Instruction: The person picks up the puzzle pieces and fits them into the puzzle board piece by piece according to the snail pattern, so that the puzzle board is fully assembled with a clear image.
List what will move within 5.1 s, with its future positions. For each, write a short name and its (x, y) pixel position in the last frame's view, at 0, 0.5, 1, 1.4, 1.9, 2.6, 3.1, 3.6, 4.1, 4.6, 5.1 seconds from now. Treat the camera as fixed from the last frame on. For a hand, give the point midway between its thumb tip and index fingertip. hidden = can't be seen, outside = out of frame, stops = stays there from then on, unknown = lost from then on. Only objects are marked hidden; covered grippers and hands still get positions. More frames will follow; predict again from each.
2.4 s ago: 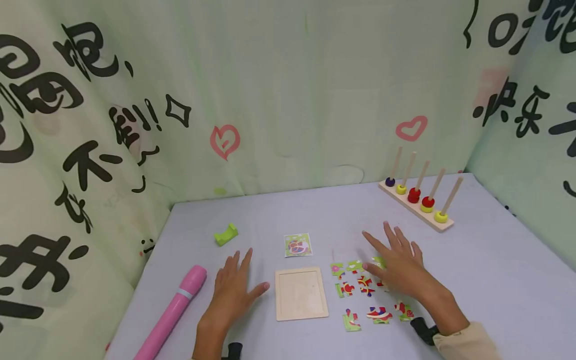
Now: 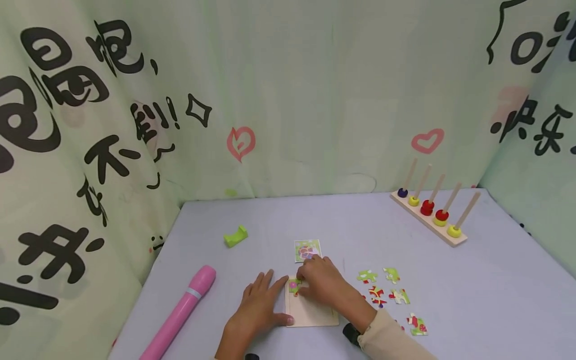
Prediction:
green edge puzzle piece with white spots: (367, 276) (367, 276) (367, 276) (368, 276) (369, 276) (366, 274) (342, 277) (322, 282) (310, 284) stops
right hand: (308, 284) (304, 286) (304, 286) (329, 278) (375, 278) (373, 276) (351, 277) (334, 283) (323, 285) stops

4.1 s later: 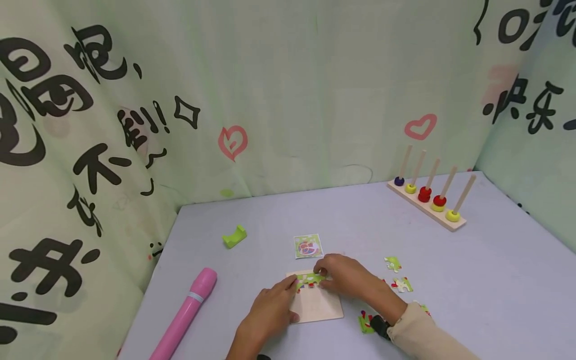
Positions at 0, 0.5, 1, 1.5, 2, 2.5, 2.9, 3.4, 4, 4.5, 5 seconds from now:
left hand: (305, 297) (306, 297) (306, 296) (313, 290) (314, 291) (316, 293) (319, 295) stops
right hand: (325, 279) (322, 279) (321, 280) (321, 279) (322, 280) (321, 279) (328, 277) (378, 261) (399, 264) (400, 264) (389, 262)

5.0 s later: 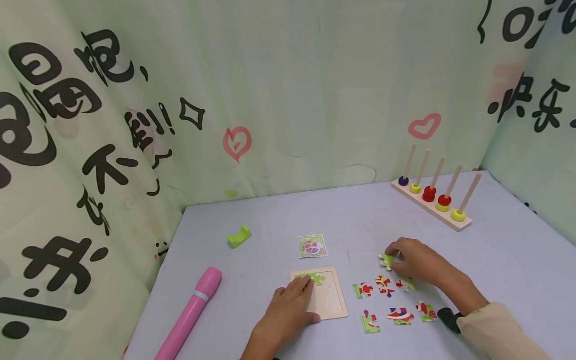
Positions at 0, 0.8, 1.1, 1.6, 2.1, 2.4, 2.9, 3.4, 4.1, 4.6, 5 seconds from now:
green corner puzzle piece with white patch: (387, 262) (343, 269) (331, 276) stops
right hand: (393, 261) (350, 269) (340, 273) (337, 276) (336, 276) (337, 276) (337, 277) (336, 277) (337, 279) (337, 279) (341, 274)

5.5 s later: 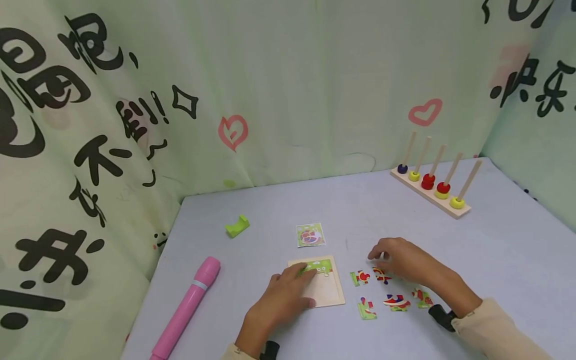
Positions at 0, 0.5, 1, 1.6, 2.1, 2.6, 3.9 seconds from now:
puzzle piece with green edge and red patch: (360, 278) (360, 278) (355, 273) (308, 280) (303, 282) stops
left hand: (322, 284) (304, 284) stops
right hand: (376, 264) (364, 277) (361, 275) (318, 279) (313, 282) stops

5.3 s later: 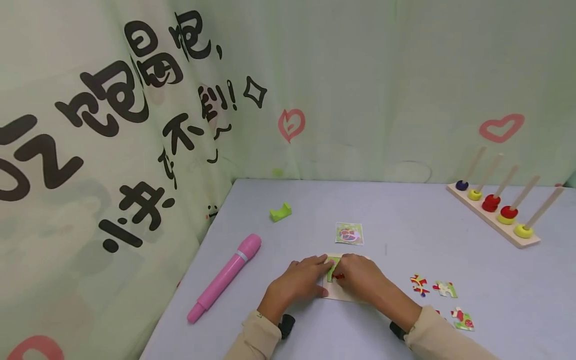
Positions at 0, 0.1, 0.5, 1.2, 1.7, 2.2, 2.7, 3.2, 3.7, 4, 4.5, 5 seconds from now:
red, white and purple center puzzle piece: (419, 285) (419, 285) (419, 285) (419, 285) (419, 285) (419, 285) (419, 285) (419, 285) (420, 282) (420, 281) (415, 278) (383, 271)
right hand: (345, 276) (345, 275) (345, 277) (344, 276) (343, 278) (343, 275) (344, 277) (396, 265) (424, 280) (425, 280) (421, 279) (391, 270)

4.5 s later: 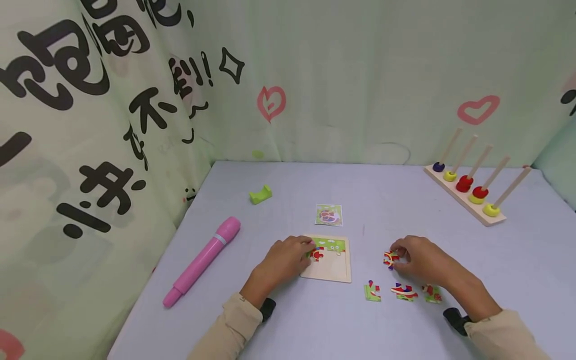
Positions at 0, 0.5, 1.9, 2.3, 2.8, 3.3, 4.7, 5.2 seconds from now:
red, white and purple center puzzle piece: (391, 259) (360, 253) (324, 256) stops
right hand: (396, 260) (368, 252) (336, 254) (335, 254) (335, 255) (333, 255) (339, 256) (382, 248)

